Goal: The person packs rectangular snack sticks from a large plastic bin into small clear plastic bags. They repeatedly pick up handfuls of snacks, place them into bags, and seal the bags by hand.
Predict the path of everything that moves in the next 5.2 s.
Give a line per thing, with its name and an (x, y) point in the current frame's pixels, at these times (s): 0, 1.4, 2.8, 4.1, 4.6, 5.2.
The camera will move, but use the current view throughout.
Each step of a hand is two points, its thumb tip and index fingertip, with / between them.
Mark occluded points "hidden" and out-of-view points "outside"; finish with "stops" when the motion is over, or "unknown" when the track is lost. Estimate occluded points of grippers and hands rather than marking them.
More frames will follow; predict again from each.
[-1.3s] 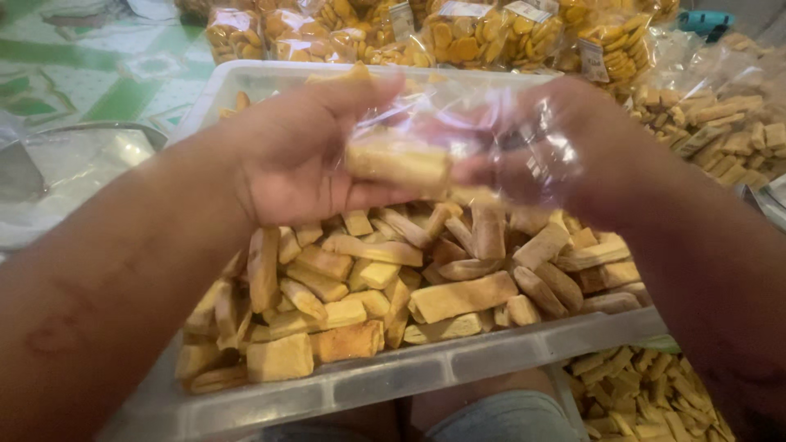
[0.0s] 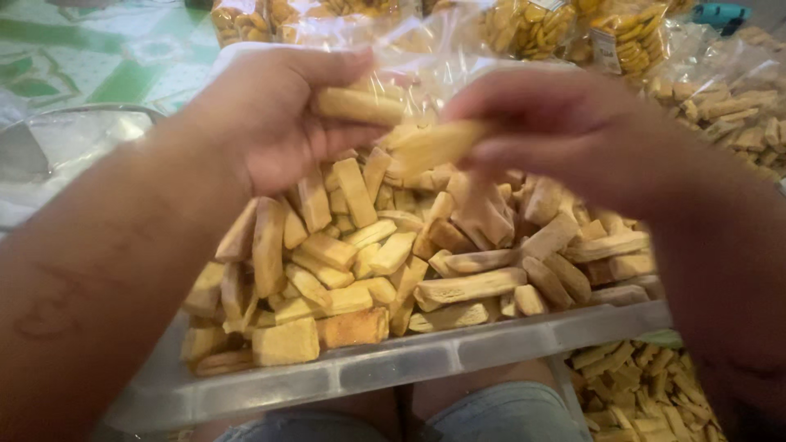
clear plastic bag of snack sticks: (399, 80) (448, 116) (395, 62) (421, 98) (413, 101) (449, 126)
rectangular snack stick: (436, 144) (445, 119) (360, 73) (383, 116) (378, 125) (418, 150)
rectangular snack stick: hidden hidden (473, 153) (388, 97) (376, 106) (425, 129)
rectangular snack stick: hidden hidden hidden hidden (513, 126) (497, 93)
left hand: (359, 50)/(371, 66) (415, 92)/(430, 108) (339, 13)/(349, 40) (382, 48)/(394, 63) (357, 46)/(387, 69) (413, 76)/(426, 89)
right hand: (471, 159)/(439, 153) (493, 111)/(482, 90) (516, 158)/(496, 143) (508, 145)/(515, 132) (524, 145)/(513, 141) (533, 101)/(545, 86)

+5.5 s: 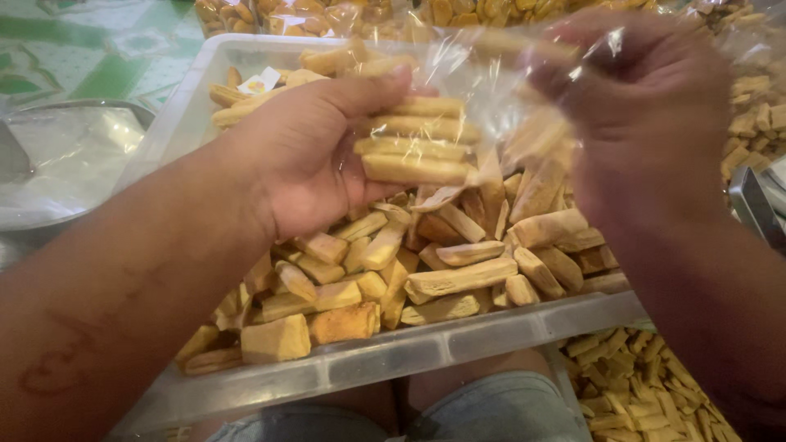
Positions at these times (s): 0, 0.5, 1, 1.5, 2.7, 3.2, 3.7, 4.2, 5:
clear plastic bag of snack sticks: (440, 117) (459, 123) (399, 94) (388, 97) (411, 113) (421, 130) (427, 143) (435, 136) (432, 123)
rectangular snack stick: (522, 47) (475, 87) (387, 64) (384, 60) hidden hidden hidden hidden hidden
rectangular snack stick: hidden hidden hidden hidden (524, 68) (495, 95) (403, 94) (398, 87) (389, 69)
left hand: (402, 65)/(425, 92) (419, 79)/(437, 98) (363, 36)/(372, 55) (355, 26)/(364, 43) (347, 60)/(373, 86) (372, 79)/(388, 99) (395, 87)/(414, 111) (386, 86)/(404, 98) (400, 117)/(414, 116)
right hand: (548, 61)/(558, 56) (507, 99)/(510, 64) (479, 108)/(470, 96) (422, 250)/(363, 222) (563, 75)/(555, 71) (540, 103)/(536, 80) (461, 107)/(452, 98) (471, 114)/(478, 110) (456, 145)/(482, 130)

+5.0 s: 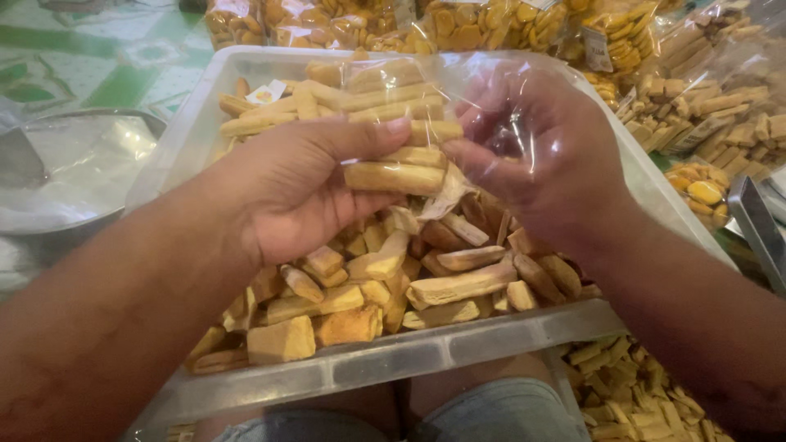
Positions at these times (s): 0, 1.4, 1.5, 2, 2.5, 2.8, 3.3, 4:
clear plastic bag of snack sticks: (430, 129) (431, 167) (432, 168) (436, 174) (413, 168) (416, 155) (412, 150) (426, 160)
rectangular snack stick: hidden hidden hidden hidden hidden (533, 145) (555, 91) (484, 115)
left hand: (398, 123)/(413, 122) (408, 114)/(436, 131) (404, 121)/(427, 133) (415, 129)/(431, 133) (394, 123)/(413, 133) (384, 116)/(400, 118) (376, 110)/(392, 114) (395, 116)/(418, 126)
right hand: (453, 150)/(479, 135) (450, 123)/(453, 135) (450, 130)/(447, 125) (443, 131)/(474, 129) (480, 140)/(465, 137) (559, 144)/(542, 126) (600, 77)/(582, 64) (511, 116)/(521, 87)

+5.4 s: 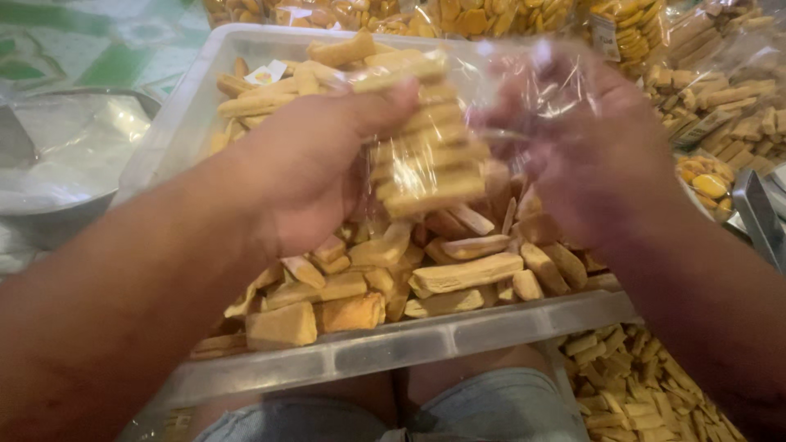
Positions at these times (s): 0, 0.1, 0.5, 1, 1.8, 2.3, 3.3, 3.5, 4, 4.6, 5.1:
clear plastic bag of snack sticks: (448, 129) (437, 107) (455, 110) (422, 143) (441, 141) (457, 144) (460, 124) (474, 122) (439, 123) (391, 123) (387, 110)
left hand: (412, 80)/(433, 95) (388, 70)/(415, 84) (419, 124)/(436, 129) (433, 167)/(416, 119) (434, 102)/(431, 101) (448, 125)/(428, 120) (383, 76)/(401, 101) (397, 94)/(410, 109) (363, 63)/(411, 94) (389, 128)/(352, 44) (370, 129)/(318, 59)
right hand: (520, 82)/(512, 95) (569, 53)/(547, 68) (491, 154)/(494, 114) (475, 172)/(470, 155) (478, 126)/(430, 142) (484, 134)/(425, 149) (557, 94)/(515, 91) (583, 79)/(547, 78) (523, 119)/(501, 90) (573, 106)/(579, 90) (566, 102)/(578, 77)

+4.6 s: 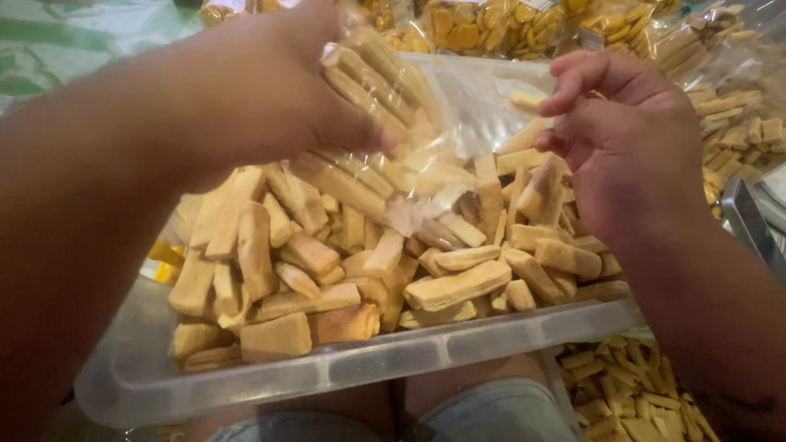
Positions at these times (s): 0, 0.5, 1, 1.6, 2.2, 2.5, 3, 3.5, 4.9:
clear plastic bag of snack sticks: (387, 135) (383, 123) (405, 82) (446, 124) (424, 135) (417, 140) (367, 89) (356, 94) (348, 73)
left hand: (384, 140)/(349, 60) (367, 141)/(316, 74) (395, 55)/(398, 60) (419, 128)/(409, 91) (396, 98)/(414, 107) (411, 111)/(416, 116) (368, 61)/(349, 27) (359, 54)/(338, 25) (328, 21)/(328, 23)
right hand: (562, 117)/(567, 102) (556, 113)/(565, 90) (572, 91)/(579, 69) (516, 124)/(501, 128) (490, 152)/(471, 153) (481, 175)/(445, 141) (509, 160)/(491, 156) (426, 261)/(387, 228) (444, 164)/(432, 159)

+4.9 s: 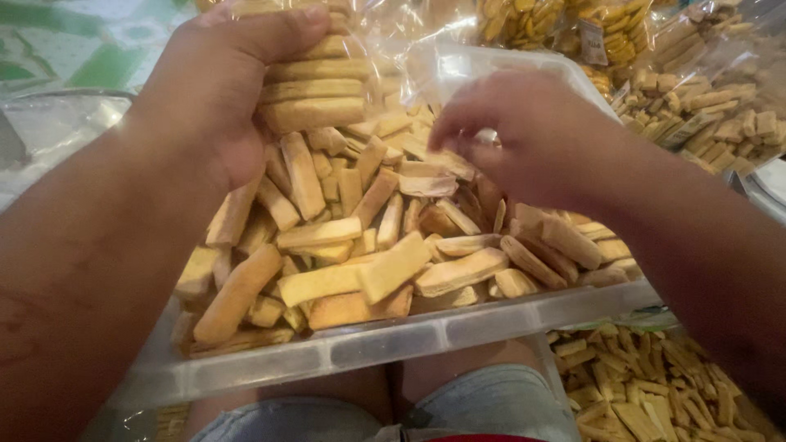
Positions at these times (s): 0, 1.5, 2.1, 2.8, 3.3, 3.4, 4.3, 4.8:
clear plastic bag of snack sticks: (338, 68) (409, 95) (419, 111) (428, 154) (385, 113) (371, 97) (359, 145) (412, 92)
rectangular snack stick: hidden hidden hidden hidden (499, 87) (530, 92) hidden hidden
left hand: (316, 15)/(317, 17) (393, 120)/(356, 24) (385, 125)/(370, 117) (410, 114)/(416, 124) (357, 94)/(365, 82) (344, 82)/(354, 76) (354, 118)/(352, 114) (374, 52)/(396, 64)
right hand: (436, 158)/(423, 153) (504, 108)/(486, 109) (492, 106)/(476, 99) (459, 117)/(456, 120) (553, 99)/(538, 81) (559, 97)/(540, 71) (528, 148)/(514, 163) (527, 120)/(507, 121)

